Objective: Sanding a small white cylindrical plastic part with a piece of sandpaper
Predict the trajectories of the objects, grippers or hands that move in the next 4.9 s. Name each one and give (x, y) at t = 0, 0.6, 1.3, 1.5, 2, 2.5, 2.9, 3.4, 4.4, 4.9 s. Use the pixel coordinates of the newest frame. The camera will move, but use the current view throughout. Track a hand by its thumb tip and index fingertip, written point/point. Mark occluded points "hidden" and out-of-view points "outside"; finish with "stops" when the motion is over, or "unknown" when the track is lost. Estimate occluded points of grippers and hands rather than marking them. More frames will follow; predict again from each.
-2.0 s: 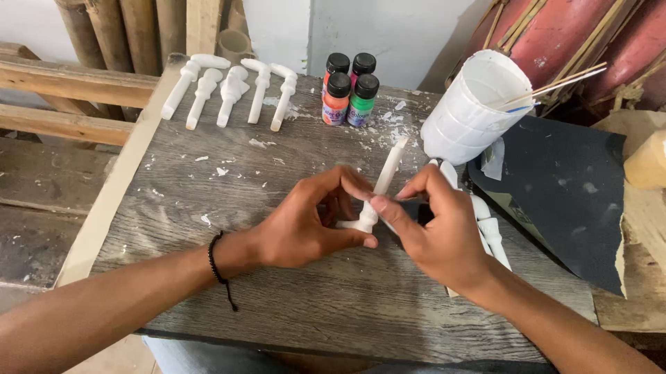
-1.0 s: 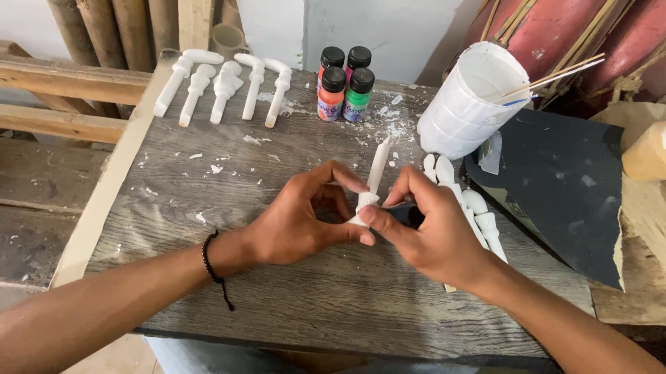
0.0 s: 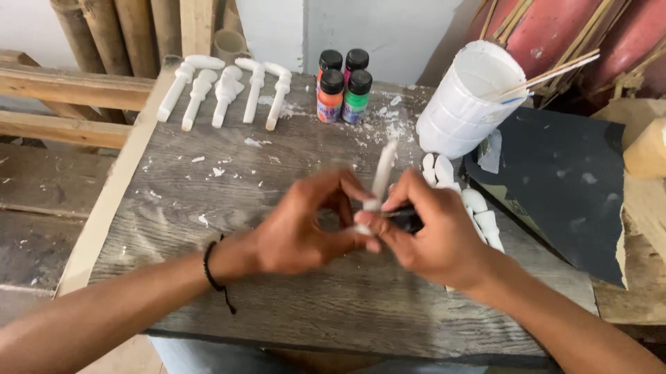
white L-shaped cylindrical part: (377, 193) (377, 192) (377, 191) (376, 190) (372, 188) (372, 184) (377, 190) (374, 166) (374, 186) (373, 186)
small folded black sandpaper piece: (404, 218) (403, 217) (407, 219) (404, 219) (404, 217) (414, 214) (404, 219) (427, 204) (404, 207) (408, 210)
left hand: (376, 246)/(370, 212) (379, 246)/(368, 208) (378, 250)/(367, 210) (379, 247)/(366, 205) (380, 240)/(362, 201) (376, 241)/(362, 196) (381, 250)/(370, 213) (369, 228)/(371, 176) (376, 234)/(373, 198) (375, 240)/(371, 200)
right hand: (362, 226)/(391, 216) (362, 223)/(393, 209) (366, 228)/(397, 212) (362, 228)/(393, 212) (363, 221)/(396, 210) (372, 219)/(407, 208) (360, 228)/(388, 215) (380, 202)/(410, 196) (364, 207)/(394, 202) (367, 213)/(396, 205)

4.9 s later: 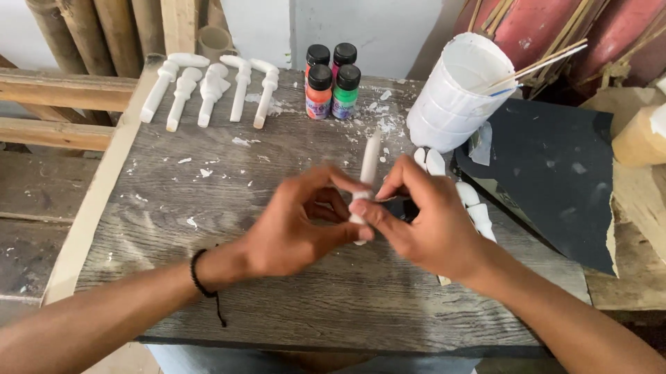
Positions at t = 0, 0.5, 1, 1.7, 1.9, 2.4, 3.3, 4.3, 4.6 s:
white L-shaped cylindrical part: (365, 185) (371, 191) (362, 170) (362, 183) (372, 193) (373, 190) (363, 191) (367, 192) (356, 175)
small folded black sandpaper piece: (402, 208) (398, 212) (419, 199) (405, 211) (393, 214) (407, 215) (399, 216) (391, 216) (422, 201)
left hand: (369, 239)/(364, 199) (374, 246)/(370, 210) (360, 219)/(355, 175) (367, 235)/(357, 196) (373, 247)/(370, 211) (375, 246)/(369, 204) (370, 243)/(358, 206) (373, 249)/(363, 215) (360, 231)/(352, 190)
right hand: (360, 212)/(389, 203) (356, 216)/(385, 208) (372, 199)/(404, 192) (362, 213)/(396, 204) (353, 218)/(384, 211) (363, 224)/(396, 206) (357, 223)/(389, 210) (351, 229)/(383, 212) (376, 213)/(409, 193)

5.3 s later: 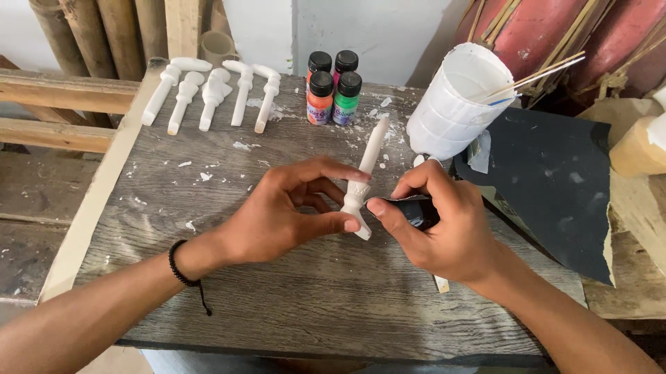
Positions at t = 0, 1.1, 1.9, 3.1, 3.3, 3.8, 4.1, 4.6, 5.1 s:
white L-shaped cylindrical part: (361, 180) (367, 200) (364, 198) (366, 195) (364, 194) (364, 191) (358, 166) (365, 184) (357, 191)
small folded black sandpaper piece: (415, 211) (393, 221) (394, 227) (398, 225) (394, 225) (394, 220) (418, 204) (406, 215) (381, 210)
left hand: (357, 228)/(366, 182) (371, 247)/(376, 211) (371, 253)/(369, 208) (370, 251)/(367, 212) (374, 245)/(371, 208) (367, 240)/(367, 205) (356, 216)/(359, 177) (360, 241)/(373, 183) (358, 235)/(363, 201)
right hand: (375, 209)/(406, 199) (354, 222)/(383, 216) (354, 231)/(385, 219) (357, 232)/(390, 216) (356, 231)/(386, 215) (353, 224)/(386, 213) (375, 199)/(407, 190) (365, 211)/(392, 199) (347, 213)/(373, 203)

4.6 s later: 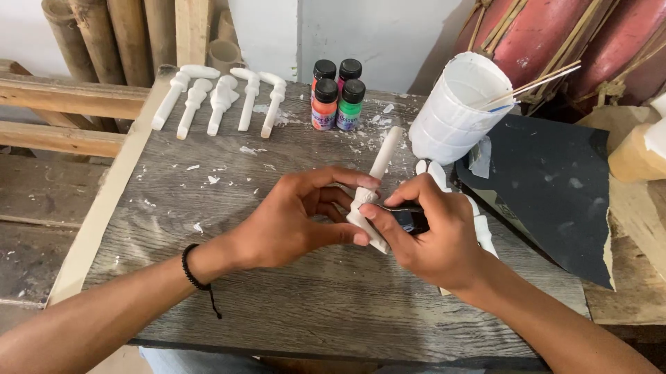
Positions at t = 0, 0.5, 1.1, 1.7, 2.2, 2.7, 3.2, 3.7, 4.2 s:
white L-shaped cylindrical part: (369, 187) (361, 194) (368, 203) (364, 194) (368, 203) (361, 198) (365, 191) (372, 199) (374, 200)
small folded black sandpaper piece: (409, 217) (384, 213) (390, 227) (402, 223) (389, 231) (392, 224) (423, 203) (404, 225) (394, 229)
left hand: (364, 242)/(377, 187) (362, 237)/(367, 204) (377, 255)/(366, 226) (373, 252)/(366, 212) (376, 257)/(371, 226) (373, 251)/(371, 213) (372, 245)/(370, 194) (377, 257)/(371, 212) (381, 258)/(372, 225)
right hand: (369, 213)/(395, 202) (351, 215)/(377, 207) (354, 230)/(379, 219) (362, 232)/(391, 213) (353, 238)/(379, 226) (356, 230)/(382, 214) (382, 198)/(408, 194) (365, 227)/(394, 216) (357, 235)/(383, 223)

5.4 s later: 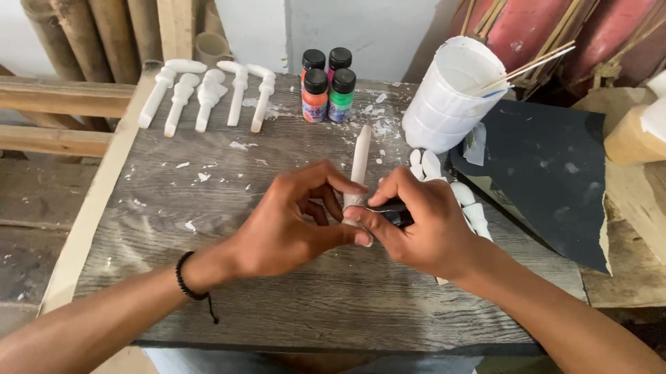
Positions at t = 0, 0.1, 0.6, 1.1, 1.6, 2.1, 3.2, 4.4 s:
white L-shaped cylindrical part: (357, 185) (359, 193) (359, 189) (360, 196) (353, 168) (362, 173) (359, 192) (356, 190)
small folded black sandpaper piece: (393, 214) (384, 219) (387, 215) (379, 218) (411, 200) (406, 206) (395, 218) (386, 217)
left hand: (368, 243)/(360, 201) (370, 250)/(362, 214) (369, 244)/(366, 208) (371, 246)/(361, 219) (353, 220)/(355, 175) (356, 232)/(363, 179) (367, 253)/(366, 213) (367, 250)/(365, 209)
right hand: (353, 220)/(383, 202) (344, 226)/(370, 212) (348, 222)/(376, 206) (342, 229)/(370, 213) (368, 204)/(401, 190) (365, 207)/(393, 193) (353, 228)/(387, 210) (348, 230)/(378, 211)

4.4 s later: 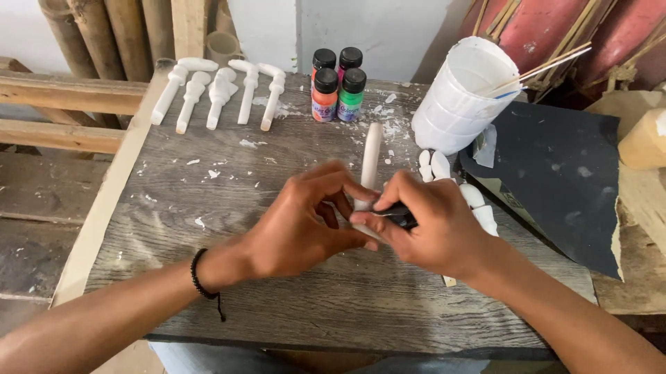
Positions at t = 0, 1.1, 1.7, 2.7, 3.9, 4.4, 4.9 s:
white L-shaped cylindrical part: (366, 187) (367, 176) (360, 156) (354, 151) (355, 155) (368, 165) (367, 170)
small folded black sandpaper piece: (396, 215) (419, 191) (446, 193) (399, 226) (424, 172) (405, 174) (407, 178)
left hand: (377, 247)/(375, 206) (375, 236)/(368, 191) (368, 212)/(366, 161) (357, 202)/(363, 162) (366, 212)/(363, 160) (367, 223)/(365, 173) (371, 230)/(365, 184)
right hand: (358, 227)/(389, 209) (386, 182)/(416, 181) (456, 130)/(420, 184) (399, 258)/(411, 233) (407, 182)/(415, 161) (373, 205)/(393, 162) (369, 201)/(388, 187)

